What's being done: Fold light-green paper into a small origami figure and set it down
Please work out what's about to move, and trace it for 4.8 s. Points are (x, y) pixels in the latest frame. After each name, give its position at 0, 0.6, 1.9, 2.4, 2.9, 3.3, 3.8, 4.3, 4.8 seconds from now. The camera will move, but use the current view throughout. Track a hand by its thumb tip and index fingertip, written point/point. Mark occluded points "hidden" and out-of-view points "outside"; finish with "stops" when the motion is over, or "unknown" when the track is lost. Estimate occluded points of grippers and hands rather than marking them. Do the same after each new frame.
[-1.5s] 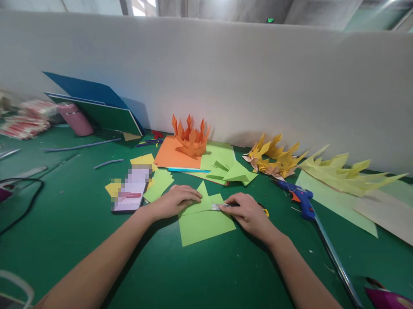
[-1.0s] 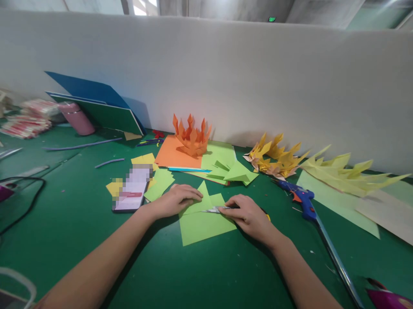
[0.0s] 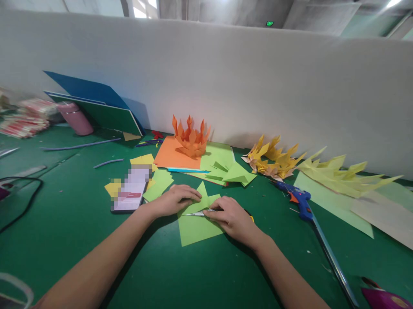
yellow and black utility knife: (221, 215) (209, 218) (243, 204) stops
folded light-green paper triangle: (201, 201) (200, 200) (202, 208) (191, 195) (175, 183) (159, 179) (156, 178) (162, 181) (162, 181)
light-green paper strip: (214, 198) (214, 198) (207, 214) (199, 213) (199, 211) (200, 209) (219, 181) (217, 162) (217, 162)
left hand: (195, 200)/(202, 203) (194, 201)/(201, 204) (196, 214)/(211, 204) (183, 189)/(191, 191) (166, 183)/(180, 181) (182, 188)/(183, 186) (179, 182)/(179, 181) (206, 230)/(206, 196) (202, 218)/(205, 190)
right hand: (210, 216)/(202, 215) (199, 221)/(193, 219) (214, 207)/(203, 191) (212, 209)/(205, 195) (211, 210)/(204, 201) (218, 208)/(211, 206) (236, 191)/(230, 185) (220, 204)/(211, 201) (212, 211)/(201, 199)

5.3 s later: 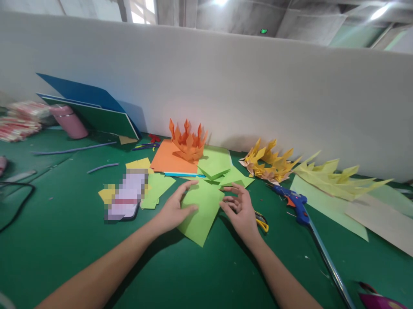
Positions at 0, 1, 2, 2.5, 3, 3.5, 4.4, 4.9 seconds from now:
light-green paper sheet: (201, 212) (206, 222) (210, 226) (211, 228) (212, 226) (212, 226) (214, 232) (217, 245)
left hand: (196, 205)/(198, 183) (204, 206)/(201, 205) (206, 211)/(204, 212) (206, 215)/(204, 204) (205, 214)/(201, 202) (205, 214)/(203, 202) (207, 217)/(204, 208) (209, 227)/(207, 224)
right hand: (222, 201)/(231, 186) (215, 207)/(212, 209) (209, 214)/(205, 217) (205, 218)/(208, 219) (205, 217)/(211, 218) (204, 217)/(211, 218) (206, 209)/(215, 215) (209, 206)/(211, 212)

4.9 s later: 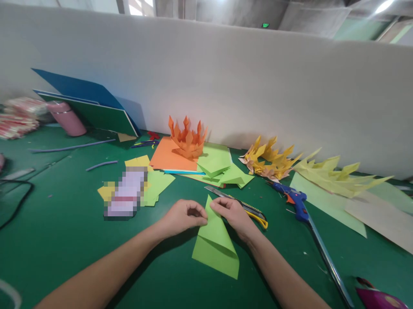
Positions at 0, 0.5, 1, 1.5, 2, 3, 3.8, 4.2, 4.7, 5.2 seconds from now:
light-green paper sheet: (216, 241) (213, 243) (213, 246) (213, 246) (212, 247) (206, 248) (204, 228) (199, 224) stops
left hand: (209, 224)/(207, 221) (206, 221)/(209, 218) (207, 223)/(211, 221) (204, 226)/(213, 219) (202, 227)/(214, 219) (207, 223)/(213, 219) (201, 209)/(203, 204) (194, 204)/(198, 202) (192, 203)/(193, 205) (189, 232)/(197, 203)
right hand: (208, 203)/(211, 209) (210, 202)/(209, 208) (208, 205)/(210, 209) (208, 206)/(211, 209) (210, 203)/(212, 208) (217, 196)/(218, 201) (206, 208)/(210, 199) (203, 217)/(196, 208) (202, 217)/(194, 209) (199, 219)/(190, 214)

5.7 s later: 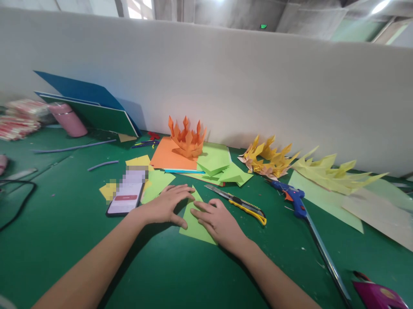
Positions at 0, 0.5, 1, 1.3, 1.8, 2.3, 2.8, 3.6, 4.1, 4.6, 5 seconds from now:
light-green paper sheet: (196, 223) (195, 222) (199, 221) (199, 221) (202, 216) (201, 221) (204, 213) (207, 203) (205, 214) (194, 222) (196, 219)
left hand: (189, 230)/(195, 202) (190, 203)/(192, 204) (189, 204)/(192, 202) (189, 202)/(199, 202) (184, 206)/(194, 197) (196, 203)/(200, 205) (190, 193)/(192, 198) (192, 191)/(196, 194) (189, 196)/(199, 203) (197, 207)/(202, 208) (198, 214)/(199, 209)
right hand: (198, 217)/(189, 213) (199, 218)/(190, 212) (211, 216)/(214, 228) (214, 220)/(224, 235) (215, 209)/(215, 208) (210, 208)/(210, 213) (216, 204)/(216, 212) (231, 196)/(229, 200) (218, 209)/(210, 211) (202, 230)/(197, 230) (203, 227)/(205, 229)

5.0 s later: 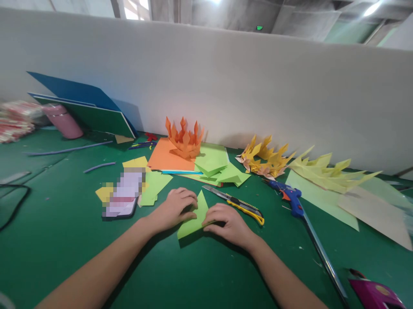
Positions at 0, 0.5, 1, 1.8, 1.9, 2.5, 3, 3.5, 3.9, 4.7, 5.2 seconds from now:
yellow and black utility knife: (237, 203) (237, 203) (237, 203) (237, 203) (237, 203) (237, 203) (237, 203) (237, 203) (235, 203) (234, 211) (233, 211)
light-green paper sheet: (194, 221) (195, 215) (197, 215) (198, 216) (198, 216) (198, 209) (198, 208) (200, 215) (200, 212) stops
left hand: (196, 215)/(197, 210) (189, 193)/(196, 200) (192, 217)/(198, 210) (193, 219)/(199, 217) (193, 219)/(198, 217) (192, 219)/(197, 217) (194, 218)/(196, 216) (192, 218)/(198, 217) (194, 228)/(197, 214) (194, 223)/(202, 219) (196, 213)/(202, 216)
right hand: (201, 228)/(203, 230) (200, 215)/(215, 221) (202, 216)/(204, 209) (210, 218)/(204, 220) (206, 225)/(199, 226) (194, 243)/(187, 231) (189, 246)/(181, 234) (215, 216)/(220, 227) (232, 206)/(227, 196) (226, 213)/(217, 210) (227, 213)/(215, 213)

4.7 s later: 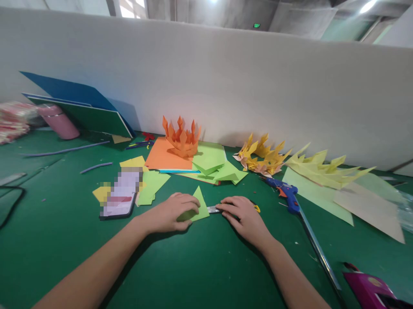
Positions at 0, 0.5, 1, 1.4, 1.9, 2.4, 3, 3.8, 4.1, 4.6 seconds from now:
yellow and black utility knife: (230, 209) (229, 209) (232, 212) (233, 215) (227, 218) (221, 220) (211, 223) (234, 196) (246, 205) (246, 205)
light-green paper sheet: (197, 209) (196, 210) (195, 211) (196, 211) (196, 211) (197, 211) (196, 211) (196, 211) (197, 212) (198, 221)
light-green paper offcut: hidden hidden hidden hidden hidden hidden hidden (205, 214) (205, 216) (188, 198)
left hand: (191, 222)/(200, 218) (193, 211)/(200, 215) (192, 211)/(198, 214) (191, 211)/(199, 214) (193, 211)/(199, 214) (193, 211)/(199, 214) (192, 211)/(200, 213) (195, 237)/(203, 212) (196, 226)/(206, 209) (189, 197)/(195, 197)
right hand: (224, 211)/(214, 208) (224, 211)/(212, 211) (227, 215)/(215, 215) (226, 216)/(214, 216) (220, 219)/(208, 219) (214, 221)/(202, 221) (205, 225)/(195, 224) (236, 199)/(227, 192) (220, 212)/(210, 196) (211, 224)/(198, 203)

